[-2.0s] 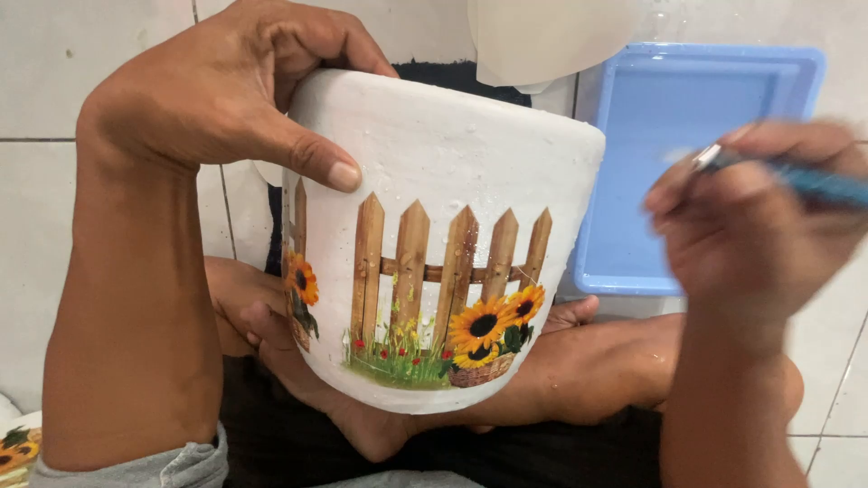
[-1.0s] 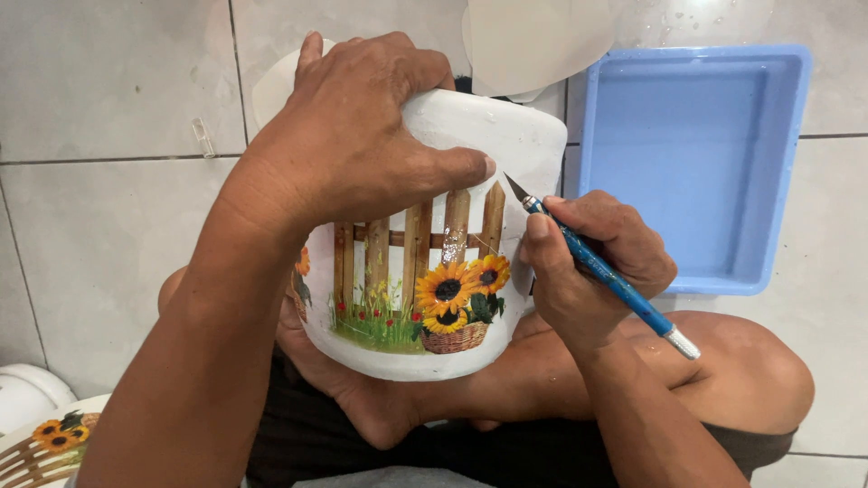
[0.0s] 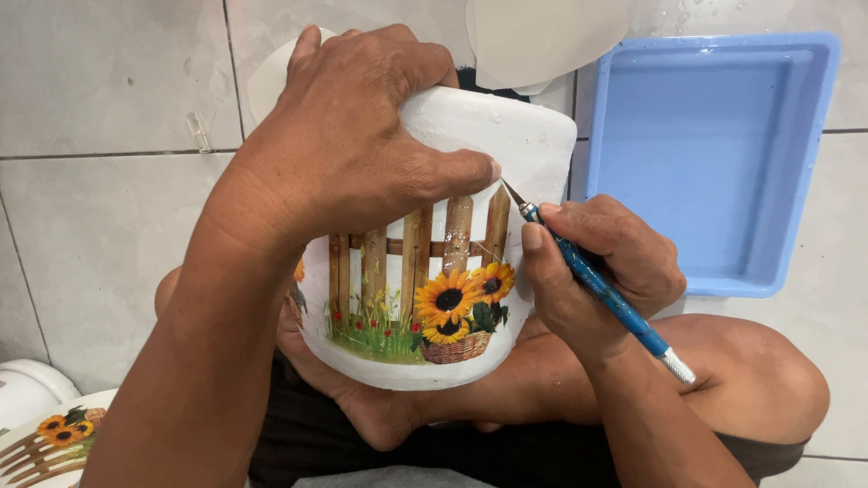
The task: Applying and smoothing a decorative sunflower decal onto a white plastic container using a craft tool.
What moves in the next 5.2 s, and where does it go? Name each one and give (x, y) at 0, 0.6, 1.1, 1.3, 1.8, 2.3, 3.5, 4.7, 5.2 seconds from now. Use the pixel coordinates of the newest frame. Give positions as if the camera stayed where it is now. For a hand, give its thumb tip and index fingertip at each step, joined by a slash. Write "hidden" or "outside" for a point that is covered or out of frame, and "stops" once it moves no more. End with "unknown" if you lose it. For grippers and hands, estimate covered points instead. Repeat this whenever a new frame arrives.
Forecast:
blue craft knife: (599, 286) (603, 290) (610, 295) (619, 299) (628, 279) (623, 271) (634, 279) (574, 346) (569, 341)
left hand: (477, 175)/(438, 110) (471, 174)/(437, 114) (471, 174)/(436, 111) (471, 173)/(434, 114) (473, 138)/(439, 103) (470, 138)/(440, 91) (475, 158)/(435, 109) (466, 191)/(440, 95) (464, 195)/(440, 94)
right hand: (531, 227)/(548, 221) (539, 232)/(552, 227) (543, 243)/(558, 234) (549, 244)/(561, 237) (554, 225)/(569, 214) (547, 217)/(559, 209) (560, 227)/(570, 217) (521, 262)/(532, 262) (518, 257)/(526, 260)

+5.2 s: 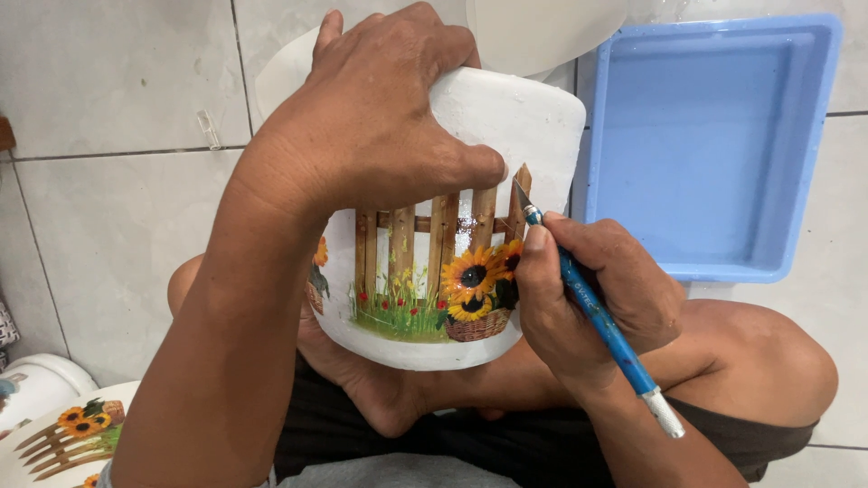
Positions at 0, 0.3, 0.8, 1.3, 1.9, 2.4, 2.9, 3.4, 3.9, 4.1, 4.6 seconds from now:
blue craft knife: (594, 309) (594, 308) (582, 317) (563, 324) (559, 337) (562, 343) (566, 349) (569, 348) (642, 235) stops
left hand: (486, 174)/(461, 76) (486, 171)/(463, 82) (484, 172)/(461, 81) (483, 169)/(457, 93) (479, 167)/(455, 99) (476, 167)/(457, 91) (472, 166)/(455, 99) (472, 166)/(454, 93) (473, 169)/(453, 89) (476, 168)/(451, 96) (473, 169)/(452, 99)
right hand: (542, 230)/(550, 233) (540, 232)/(552, 233) (535, 234)/(547, 239) (526, 241)/(539, 248) (525, 252)/(535, 262) (525, 261)/(533, 267) (528, 267)/(536, 269) (527, 270)/(536, 268) (561, 237)/(575, 213) (565, 233)/(574, 213) (552, 234)/(562, 215)

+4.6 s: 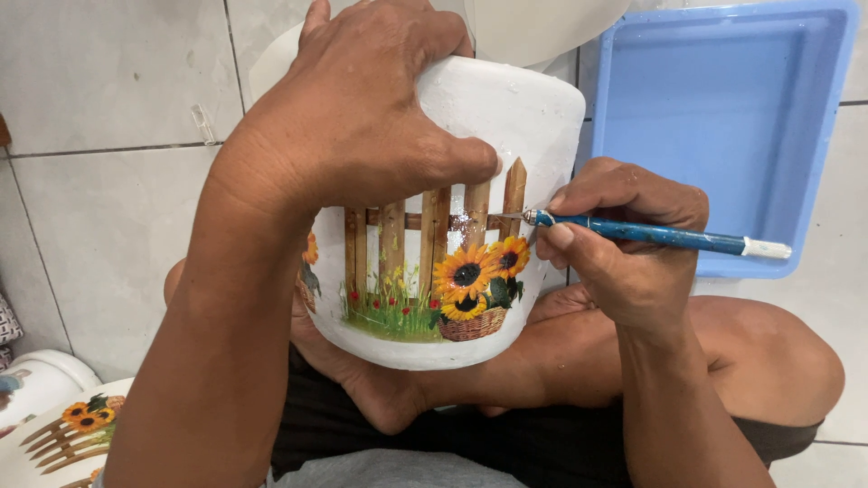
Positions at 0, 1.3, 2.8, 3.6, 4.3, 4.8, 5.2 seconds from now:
blue craft knife: (644, 233) (647, 225) (674, 61) (630, 74) (574, 62) (558, 61) (565, 62)
left hand: (471, 164)/(450, 91) (471, 164)/(455, 85) (456, 188)/(455, 86) stops
right hand: (552, 231)/(563, 212) (560, 225)/(571, 207) (555, 169)/(549, 145) (530, 183)/(530, 166) (515, 184)/(520, 108) (513, 175)/(517, 111) (515, 171)/(524, 113)

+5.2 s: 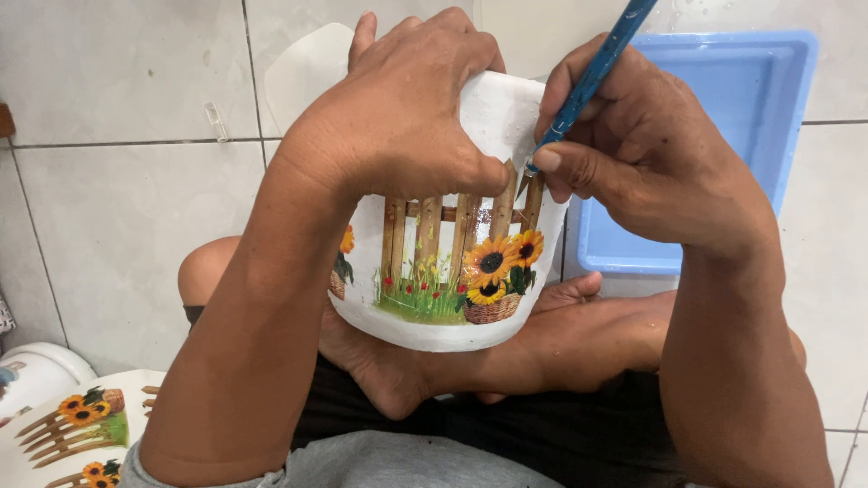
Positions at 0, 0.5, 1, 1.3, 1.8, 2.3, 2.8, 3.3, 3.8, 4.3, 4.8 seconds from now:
blue craft knife: (591, 79) (589, 77) (590, 71) (588, 67) (584, 64) (742, 115) (671, 193) (665, 189) (678, 190) (668, 189) (665, 190)
left hand: (487, 184)/(481, 108) (489, 186)/(479, 107) (487, 189)/(482, 107) (489, 186)/(482, 106) (488, 188)/(479, 114) (485, 180)/(476, 107) (488, 160)/(478, 97) (487, 155)/(483, 92) (483, 170)/(477, 98) (485, 171)/(478, 93) (485, 173)/(477, 91)
right hand: (543, 167)/(555, 119) (541, 161)/(554, 114) (544, 147)/(559, 99) (547, 142)/(559, 97) (552, 132)/(562, 90) (647, 138)/(675, 119) (590, 203)/(598, 185) (582, 199)/(590, 184) (593, 199)/(601, 187) (581, 205)/(590, 194) (579, 205)/(589, 193)

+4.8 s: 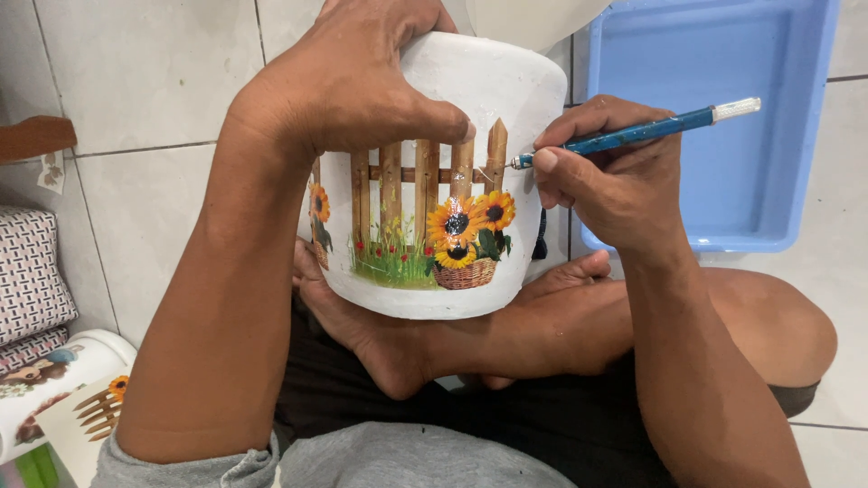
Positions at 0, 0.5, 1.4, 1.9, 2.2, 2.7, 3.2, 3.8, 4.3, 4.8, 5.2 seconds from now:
blue craft knife: (628, 134) (628, 135) (659, 107) (654, 109) (654, 109) (612, 142) (610, 133) (611, 134) (616, 131) (607, 134) (606, 135)
left hand: (444, 134)/(436, 56) (443, 136)/(437, 56) (492, 139)/(465, 30) (484, 141)/(478, 33) (481, 150)/(478, 31) (491, 149)/(480, 32) (474, 144)/(481, 36) (488, 140)/(480, 33) stops
right hand: (540, 159)/(550, 147) (544, 159)/(551, 151) (635, 89)/(617, 67) (625, 88)/(613, 57) (624, 87)/(611, 58) (514, 146)/(568, 79) (500, 174)/(568, 62) (506, 161)/(568, 65) (514, 159)/(581, 58) (500, 172)/(567, 63) (497, 171)/(565, 65)

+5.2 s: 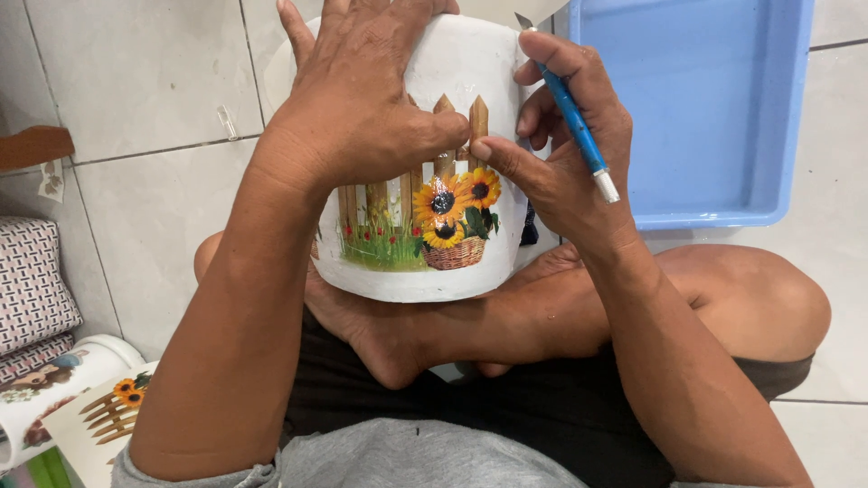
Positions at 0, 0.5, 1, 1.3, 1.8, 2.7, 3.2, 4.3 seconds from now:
white container with sunflower decal: (419, 159) (418, 160) (423, 155) (427, 150) (425, 144) stops
blue craft knife: (571, 113) (638, 117) (597, 191) (585, 210) (547, 211) (527, 207) (514, 214) (505, 227)
left hand: (455, 129)/(448, 19) (443, 131)/(444, 19) (448, 139)/(447, 9) (444, 116)/(450, 12) (445, 112)/(450, 10) stops
right hand: (469, 155)/(526, 45) (613, 87)/(609, 18) (530, 143)/(555, 124) (526, 154)/(546, 146) (497, 159)/(512, 141) (484, 156)/(494, 139) (476, 159)/(485, 139) (477, 173)/(484, 155)

